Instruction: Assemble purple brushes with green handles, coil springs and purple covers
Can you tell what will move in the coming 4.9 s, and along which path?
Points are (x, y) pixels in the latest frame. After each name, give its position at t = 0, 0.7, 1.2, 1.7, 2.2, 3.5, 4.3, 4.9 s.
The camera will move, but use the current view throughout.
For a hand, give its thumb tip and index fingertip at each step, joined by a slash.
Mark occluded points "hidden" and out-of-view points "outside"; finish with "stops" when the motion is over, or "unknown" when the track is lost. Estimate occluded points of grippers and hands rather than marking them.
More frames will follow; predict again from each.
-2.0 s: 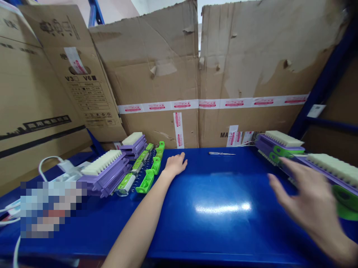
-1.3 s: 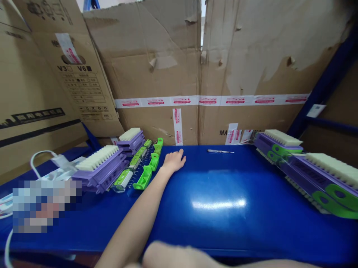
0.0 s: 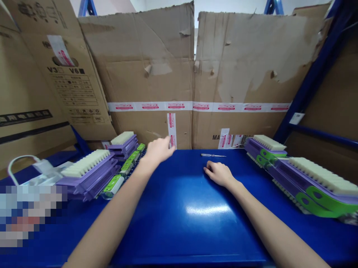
purple brush with white bristles: (123, 141) (134, 133) (143, 127) (182, 153) (180, 156) (180, 156) (182, 148) (190, 160)
green plastic handle: (135, 183) (135, 183) (135, 183) (135, 183) (135, 183) hidden (207, 165) (205, 162)
right hand: (206, 168)/(208, 171) (206, 168)/(208, 170) (206, 168)/(208, 170) (206, 167)/(208, 170) (206, 167)/(208, 170) (206, 168)/(208, 170) (207, 153)/(202, 158) (205, 153)/(203, 156)

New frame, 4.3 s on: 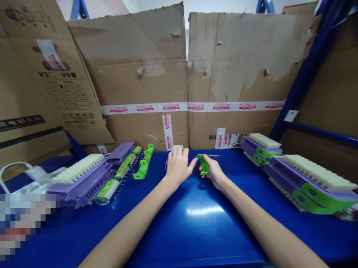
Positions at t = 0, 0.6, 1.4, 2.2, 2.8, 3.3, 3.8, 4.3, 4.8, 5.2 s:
purple brush with white bristles: (178, 150) (187, 161) (191, 160) stops
left hand: (196, 160)/(188, 153) (183, 174)/(182, 145) (193, 170)/(188, 156) (192, 169)/(193, 156) (195, 171)/(195, 156) (197, 174)/(196, 155) (195, 171)/(197, 154) (196, 177)/(199, 152) (190, 175)/(185, 148) (190, 176)/(183, 149)
right hand: (203, 153)/(198, 159) (201, 154)/(199, 156) (201, 153)/(199, 156) (201, 156)/(200, 153) (201, 154)/(198, 154) (200, 155)/(195, 155) (197, 155)/(194, 153) (198, 154)/(195, 155) (204, 152)/(199, 155) (203, 152)/(200, 152)

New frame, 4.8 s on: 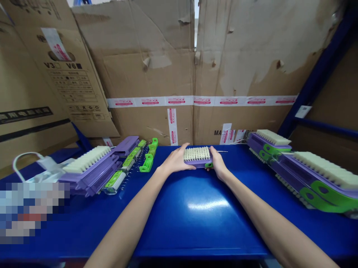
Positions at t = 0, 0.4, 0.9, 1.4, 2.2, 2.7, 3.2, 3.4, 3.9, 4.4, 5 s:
purple brush with white bristles: (197, 156) (195, 157) (189, 156) (188, 157) (191, 152) (191, 152) (190, 152) (191, 152) (192, 152) stops
green plastic handle: (209, 164) (206, 164) (200, 163) hidden hidden hidden hidden hidden hidden hidden hidden
clear case with white insert: (115, 184) (115, 184) (115, 184) (115, 184) (115, 184) (119, 180) (116, 202) (145, 196) (171, 160) (170, 153) (170, 153)
small green slotted plate: (114, 179) (114, 179) (114, 179) (114, 179) (114, 179) (116, 176) (118, 200) (145, 194) (170, 157) (169, 151) (169, 151)
metal coil spring: (123, 188) (123, 188) (123, 188) (123, 188) (123, 188) (123, 188) (123, 188) (123, 188) (123, 188) (128, 179) (189, 160)
left hand: (195, 169)/(190, 142) (195, 170)/(188, 143) (182, 146)/(175, 138) (178, 142)/(177, 144) (170, 162)/(167, 156) (129, 190)/(128, 176) (120, 225)/(129, 204) (144, 218)/(158, 203) (166, 173)/(175, 166) (124, 180)/(122, 181) (179, 161)/(176, 165)
right hand: (210, 147)/(204, 150) (209, 147)/(205, 147) (204, 153)/(203, 146) (198, 159)/(200, 147) (195, 162)/(192, 150) (195, 162)/(192, 149) (195, 162)/(193, 149) (195, 162)/(193, 149) (198, 161)/(195, 148) (198, 161)/(195, 148) (194, 159)/(191, 150)

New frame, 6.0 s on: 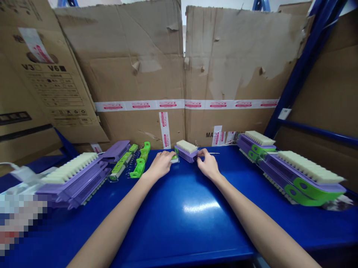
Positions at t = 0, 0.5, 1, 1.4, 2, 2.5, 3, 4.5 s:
small green slotted plate: (174, 157) (174, 154) (182, 161) (189, 166) (191, 168) (188, 168) (186, 165) (187, 171)
metal coil spring: (193, 157) (199, 153) (203, 151) (202, 149) (202, 147) (205, 151) (208, 153) (210, 156)
left hand: (170, 162)/(176, 156) (174, 157)/(176, 155) (183, 159)/(183, 157) (187, 166)/(188, 165) (192, 171)/(189, 168) (190, 172)/(191, 165) (192, 166)/(191, 163) (193, 164)/(190, 165)
right hand: (199, 159)/(198, 154) (198, 158)/(196, 149) (196, 157)/(195, 151) (198, 152)/(196, 154) (194, 157)/(196, 149) (190, 159)/(196, 158) stops

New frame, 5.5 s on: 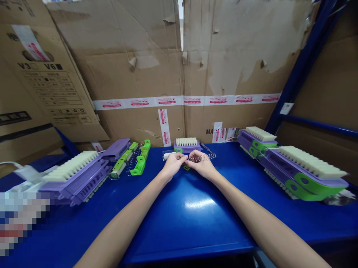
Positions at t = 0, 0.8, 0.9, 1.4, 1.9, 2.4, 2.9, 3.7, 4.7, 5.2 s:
small green slotted plate: (187, 167) (187, 167) (187, 167) (187, 167) (187, 167) (187, 167) (187, 165) (189, 158) (188, 160) (189, 162)
metal coil spring: (204, 157) (194, 161) (196, 160) (191, 157) (199, 161) (202, 160) (209, 152) (204, 157) (201, 160) (200, 158)
left hand: (191, 156)/(188, 160) (188, 157)/(185, 156) (187, 157)/(184, 153) (188, 159)/(183, 153) (188, 157)/(182, 152) (186, 156)/(182, 154) (189, 166)/(188, 162) (191, 158)/(189, 153) (191, 160)/(189, 153) (192, 163)/(189, 155)
right hand: (185, 161)/(190, 161) (185, 161)/(185, 158) (185, 160)/(185, 157) (186, 162)/(188, 160) (186, 162)/(186, 159) (188, 158)/(190, 155) (190, 158)/(195, 155) (188, 161)/(190, 157) (189, 163)/(188, 158) (189, 163)/(188, 159)

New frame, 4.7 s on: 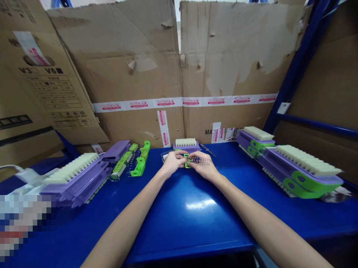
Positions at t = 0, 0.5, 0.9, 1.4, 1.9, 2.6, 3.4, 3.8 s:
small green slotted plate: (187, 161) (188, 162) (187, 159) (187, 163) (188, 163) (188, 168) stops
metal coil spring: (200, 160) (199, 159) (195, 160) (196, 157) (196, 158) (198, 163) (196, 168) (196, 167)
left hand: (190, 160)/(188, 153) (191, 164)/(189, 155) (188, 162)/(187, 153) (188, 164)/(187, 155) (189, 164)/(189, 155) (191, 168)/(192, 160) stops

